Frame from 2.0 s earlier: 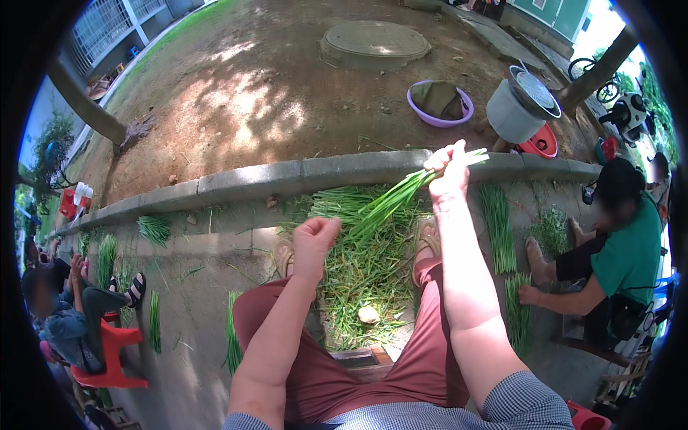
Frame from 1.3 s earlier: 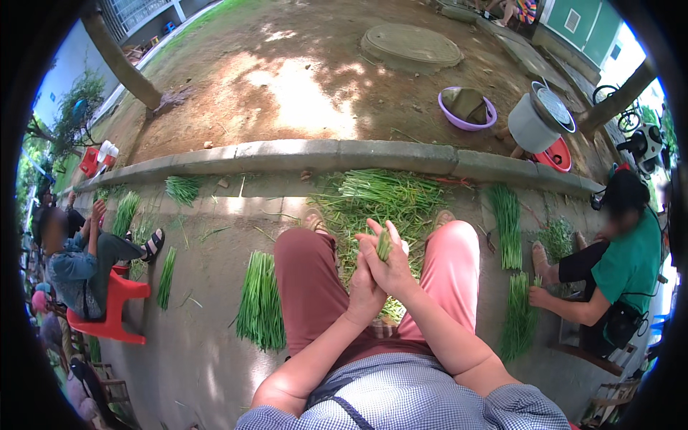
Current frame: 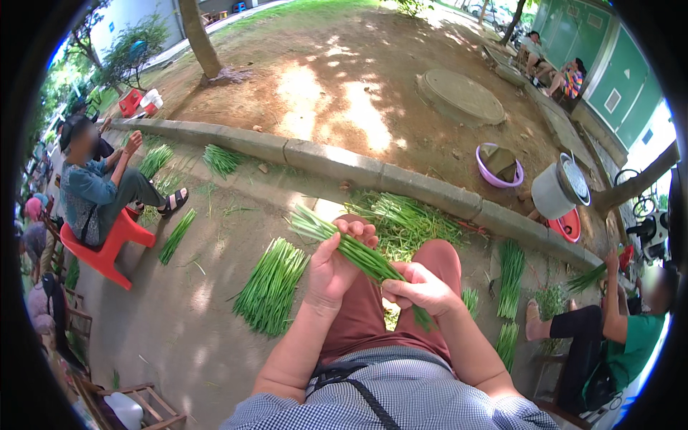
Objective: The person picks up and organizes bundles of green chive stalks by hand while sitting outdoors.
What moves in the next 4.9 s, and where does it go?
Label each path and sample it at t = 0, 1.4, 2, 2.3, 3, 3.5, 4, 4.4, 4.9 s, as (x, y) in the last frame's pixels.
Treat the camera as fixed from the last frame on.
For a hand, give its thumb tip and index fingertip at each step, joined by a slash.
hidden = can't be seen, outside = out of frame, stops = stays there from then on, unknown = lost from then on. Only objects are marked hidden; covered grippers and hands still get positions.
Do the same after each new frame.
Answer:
bunch of green chive stalks: (360, 257) (401, 289) (400, 293) (396, 294) (390, 289) stops
left hand: (334, 229)/(344, 231) (390, 266)/(397, 282) (398, 280)/(398, 287) (399, 281)/(398, 286) (390, 283)/(393, 284) (383, 278)/(385, 276) (374, 281)/(378, 274) (376, 277)/(380, 272) (380, 280)/(384, 275)
right hand: (385, 285)/(385, 289) (418, 283)/(418, 281) (431, 265)/(429, 263) (468, 250)/(463, 248) (394, 257)/(396, 246) (345, 321)/(341, 307) (405, 291)/(407, 276) (405, 292)/(404, 284) (416, 283)/(408, 285)

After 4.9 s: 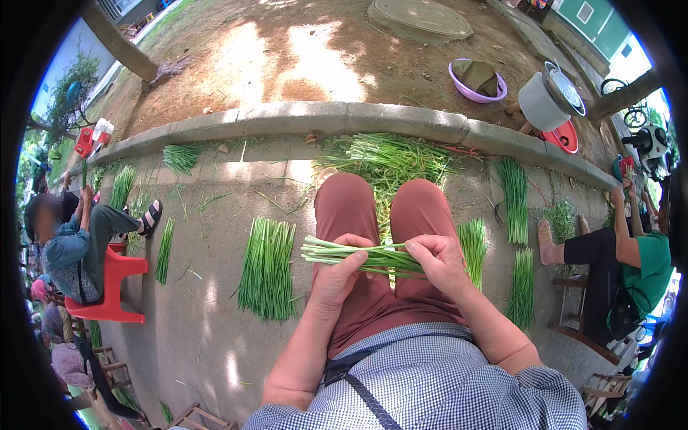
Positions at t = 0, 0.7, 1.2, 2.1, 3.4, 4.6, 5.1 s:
bunch of green chive stalks: (378, 259) (378, 265) (379, 264) (379, 261) (384, 265) (388, 269) (389, 274)
left hand: (365, 253)/(368, 245) (372, 252)/(378, 252) (369, 248)/(375, 239) (378, 248)/(382, 247) (382, 248)/(387, 244) (384, 253)/(388, 248) (382, 256)/(385, 247)
right hand: (410, 245)/(401, 248) (406, 239)/(402, 239) (400, 249)/(402, 229) (392, 247)/(392, 242) (373, 240)/(375, 239) (377, 237)/(378, 237) (370, 256)/(365, 239)

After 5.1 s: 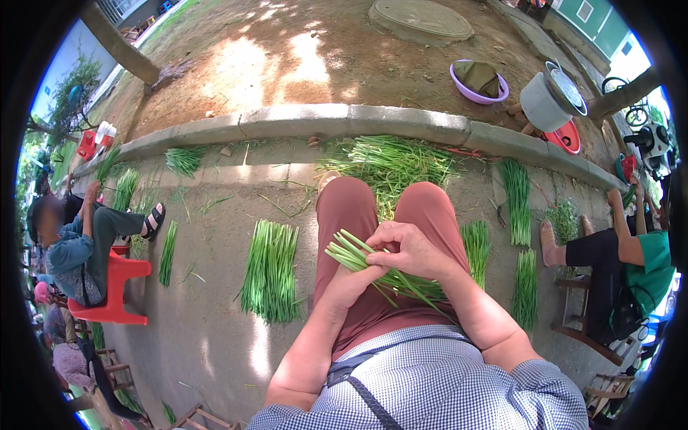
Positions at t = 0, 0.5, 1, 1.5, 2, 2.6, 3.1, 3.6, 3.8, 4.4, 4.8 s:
left hand: (384, 260)/(388, 251) (379, 255)/(389, 257) (384, 260)/(386, 263) (384, 258)/(385, 262) (388, 260)/(387, 263) (382, 257)/(389, 259) (382, 257)/(390, 260) (380, 252)/(390, 253) (378, 252)/(389, 252) (377, 250)/(387, 261) (373, 250)/(388, 264)
right hand: (372, 260)/(367, 243) (377, 227)/(382, 248) (387, 226)/(380, 220) (392, 234)/(385, 222) (388, 240)/(386, 243) (383, 242)/(379, 246) (392, 233)/(393, 242) (455, 189)/(453, 195) (447, 175)/(444, 184) (380, 230)/(373, 235) (382, 230)/(380, 246)

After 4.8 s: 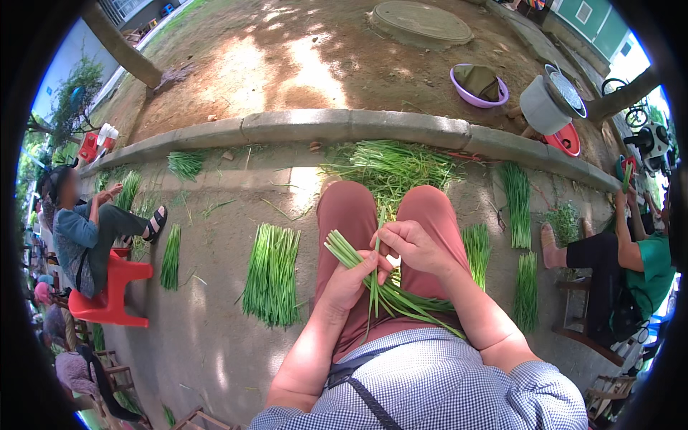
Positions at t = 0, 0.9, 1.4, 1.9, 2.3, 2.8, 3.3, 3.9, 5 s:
bunch of green chive stalks: (385, 288) (385, 289) (385, 286) (387, 288) (367, 265) (371, 251) (367, 241) (379, 223) (379, 233)
left hand: (373, 252)/(388, 266) (383, 255)/(388, 266) (388, 260)/(388, 244) (377, 256)/(374, 232) (324, 237)/(343, 247) (307, 231)/(328, 237) (300, 232)/(323, 236) (408, 241)/(405, 223) (389, 238)/(396, 240)
right hand: (382, 232)/(380, 249) (407, 202)/(403, 202) (356, 237)/(342, 218) (348, 255)/(334, 235) (393, 289)/(382, 252) (468, 251)/(457, 234) (472, 237)/(468, 238) (448, 266)/(402, 301) (410, 294)/(418, 308)

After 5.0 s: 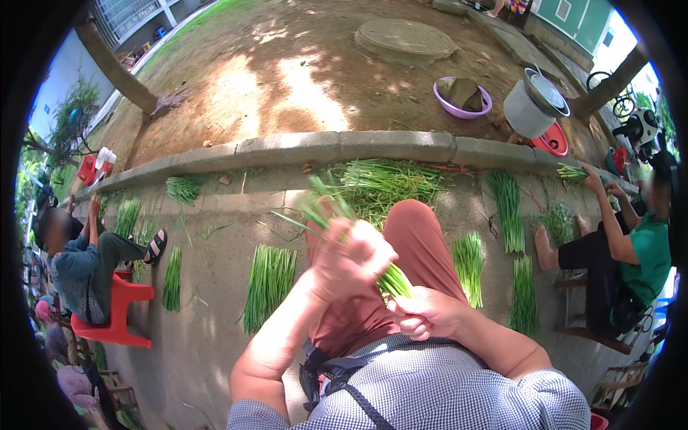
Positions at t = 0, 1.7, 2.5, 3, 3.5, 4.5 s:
bunch of green chive stalks: (363, 245) (418, 250) (418, 241) (396, 249) (391, 249) (396, 242)
left hand: (373, 250)/(380, 250) (394, 309)/(394, 305) (347, 252)/(345, 253) (363, 259)/(373, 240) (341, 259)/(347, 253) (332, 244)/(322, 236)
right hand: (396, 299)/(405, 313) (414, 274)/(409, 298) (423, 266)/(416, 293) (407, 286)/(417, 303) stops

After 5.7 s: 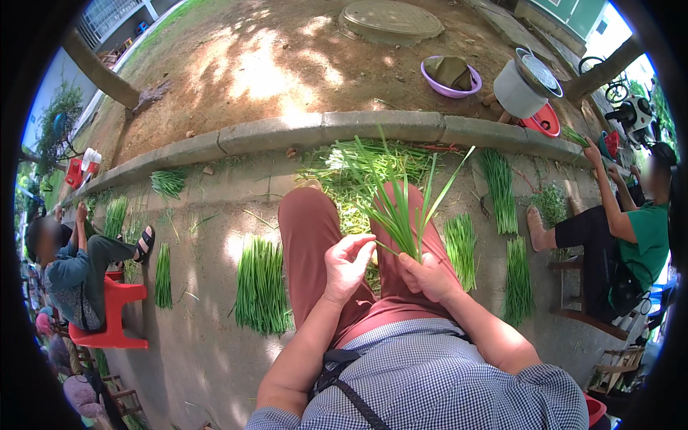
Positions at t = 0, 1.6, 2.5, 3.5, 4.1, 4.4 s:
bunch of green chive stalks: (406, 226) (397, 222) (393, 228) (338, 237) (339, 250) (353, 246)
left hand: (371, 244)/(372, 236) (360, 236)/(359, 222) (359, 243)/(357, 230) (382, 256)/(387, 247) (393, 281)/(390, 280) (391, 260)/(393, 246)
right hand: (402, 256)/(410, 270) (400, 257)/(410, 270) (403, 264)/(411, 267) (390, 275)/(399, 264) (391, 298)/(387, 278) (398, 279)/(400, 272)

